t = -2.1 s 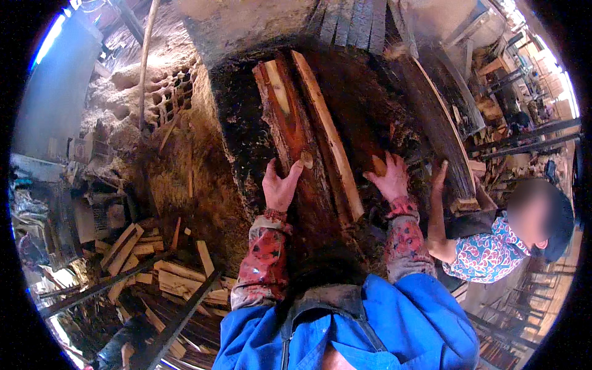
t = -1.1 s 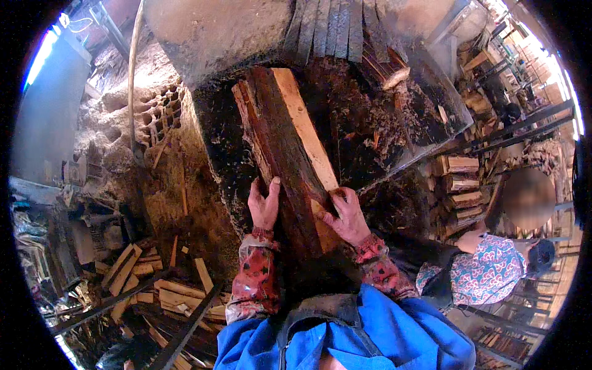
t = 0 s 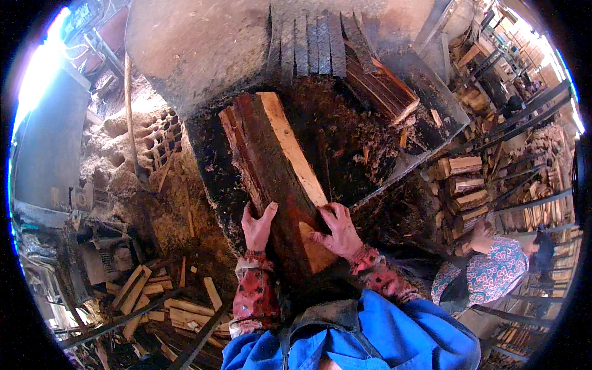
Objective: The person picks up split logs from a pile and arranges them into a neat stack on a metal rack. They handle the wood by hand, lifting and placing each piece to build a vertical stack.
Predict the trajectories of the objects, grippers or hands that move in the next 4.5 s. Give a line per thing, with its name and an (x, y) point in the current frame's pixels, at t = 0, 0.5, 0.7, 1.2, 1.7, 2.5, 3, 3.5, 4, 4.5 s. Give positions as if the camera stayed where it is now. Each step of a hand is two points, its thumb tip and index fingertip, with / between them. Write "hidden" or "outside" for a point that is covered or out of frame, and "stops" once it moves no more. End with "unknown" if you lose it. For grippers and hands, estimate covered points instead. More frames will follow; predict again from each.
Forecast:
pale-faced slab with greenish bark: hidden hidden hidden hidden (311, 118) (315, 134) (293, 161) (294, 169) (293, 168) (298, 169)
right hand: (311, 236)/(322, 208) (313, 235)/(322, 209) (313, 235)/(321, 209) (311, 235)/(322, 209) (311, 235)/(320, 209) (331, 178)/(339, 157) (322, 218)/(331, 193) (308, 220)/(321, 199) (306, 220)/(326, 193) (325, 210)/(336, 187)

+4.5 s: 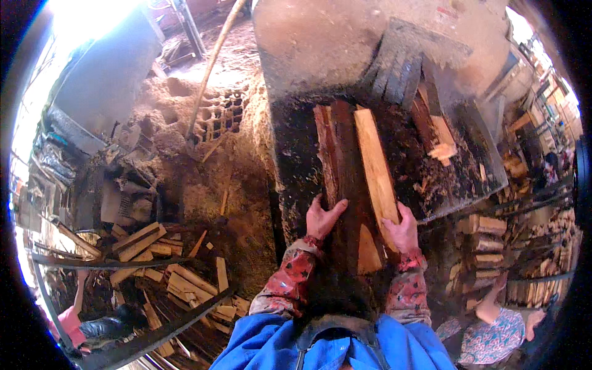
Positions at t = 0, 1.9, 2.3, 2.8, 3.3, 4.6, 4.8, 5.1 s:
bundle of bark-covered wood slabs: (352, 185) (349, 182) (350, 184) (351, 182) (351, 182) (338, 221) (340, 221) (336, 225)
pale-faced slab with greenish bark: (378, 176) (359, 171) (357, 172) (358, 169) (359, 169) (342, 223) (344, 223) (339, 227)
reddish bark slab: hidden (447, 167) (447, 167) (440, 163) (413, 171) (358, 207) (357, 207) (354, 212)
left hand: (343, 204)/(324, 197) (343, 200)/(325, 195) (342, 202)/(324, 195) (342, 201)/(322, 193) (343, 201)/(322, 193) (319, 249)/(312, 251) (320, 247)/(324, 248) (319, 254)/(324, 252)
right hand: (385, 219)/(398, 203) (387, 234)/(396, 222) (428, 197)/(441, 190) (438, 209)/(448, 196) (421, 219)/(418, 211) (375, 233)/(374, 236) (375, 227)/(368, 231) (366, 238)/(363, 231)

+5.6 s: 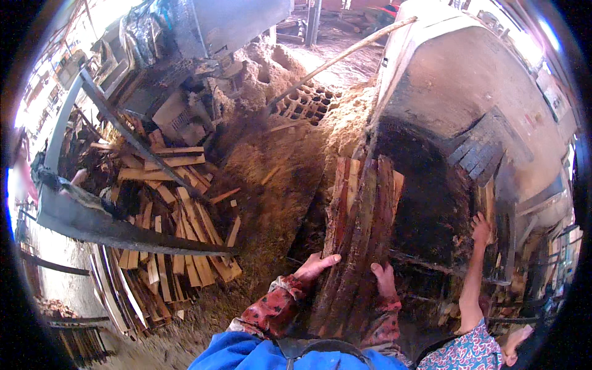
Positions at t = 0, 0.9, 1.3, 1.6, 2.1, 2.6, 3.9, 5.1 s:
bundle of bark-covered wood slabs: (360, 239) (300, 208) (250, 331) outside outside hidden hidden hidden
pale-faced slab with greenish bark: (362, 239) (303, 216) (260, 365) outside hidden hidden hidden hidden
reddish bark slab: (382, 227) (318, 202) (222, 357) outside hidden hidden hidden hidden
left hand: (340, 256)/(338, 254) (325, 292)/(301, 260) outside outside unknown
right hand: (372, 265)/(375, 256) (366, 242)/(356, 211) (331, 368)/(302, 318) outside outside unknown

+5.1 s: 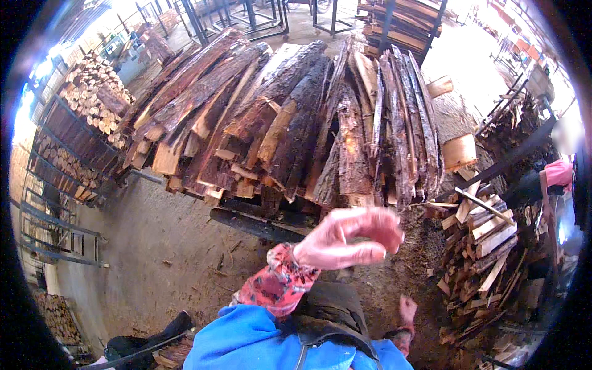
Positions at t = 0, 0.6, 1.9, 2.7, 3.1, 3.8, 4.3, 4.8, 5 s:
left hand: (382, 253)/(394, 224) (356, 289)/(346, 285) (410, 293)/(405, 290) (420, 316)/(420, 312) (421, 322)/(423, 318) outside outside outside outside
right hand: (403, 296)/(402, 304) (385, 338)/(379, 341) (367, 366)/(360, 365) outside outside outside unknown

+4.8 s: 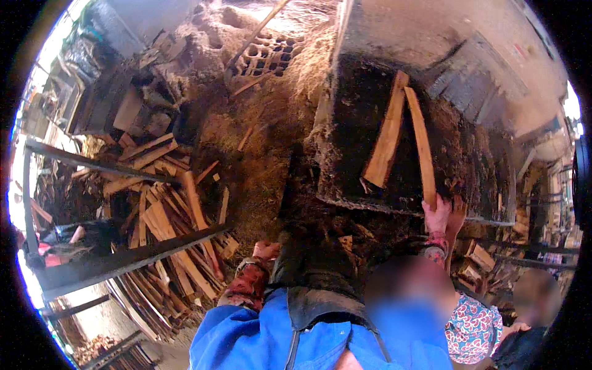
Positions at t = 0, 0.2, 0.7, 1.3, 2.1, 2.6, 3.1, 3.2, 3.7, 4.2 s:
long narrow bark-backed slab: (423, 146) (424, 147) (409, 133) (398, 119) (408, 126) (399, 141) (392, 142) stops
left hand: (277, 242)/(277, 245) (266, 252)/(265, 252) (268, 248)/(266, 249) (267, 257)/(265, 263) (273, 256)/(271, 259) (275, 250)/(273, 257) (279, 248)/(277, 251) (280, 251)/(278, 252) (276, 248)/(271, 253) (268, 252)/(268, 254)
right hand: (424, 202)/(438, 191) (418, 208)/(437, 194) (402, 185)/(410, 179) (373, 156)/(399, 143) (408, 158)/(422, 147) (396, 181)/(415, 167) (391, 185)/(408, 171) (390, 185)/(408, 172) (389, 186)/(406, 173) (385, 187)/(400, 179)

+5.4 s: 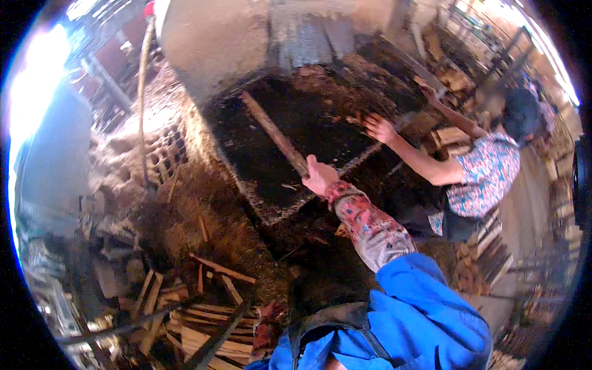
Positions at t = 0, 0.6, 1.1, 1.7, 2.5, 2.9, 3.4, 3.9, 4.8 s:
long narrow bark-backed slab: (278, 139) (280, 135) (280, 134) (282, 135) (319, 183) (364, 208) (384, 240) (379, 245) (388, 274)
left hand: (269, 295)/(275, 296) (302, 299)/(297, 296) (303, 299)/(303, 302) (294, 299)/(294, 302) (279, 262)/(282, 266) (293, 259)/(300, 267) (313, 254)/(315, 261) (320, 244)/(318, 249) (336, 241)/(333, 246)
right hand: (304, 177)/(312, 162) (306, 175)/(314, 157) (305, 173)/(313, 153) (307, 172)/(315, 155) (346, 239)/(357, 222) (383, 254)/(391, 243) (382, 268)/(389, 265) (375, 267)/(381, 269) (382, 295)/(383, 295)

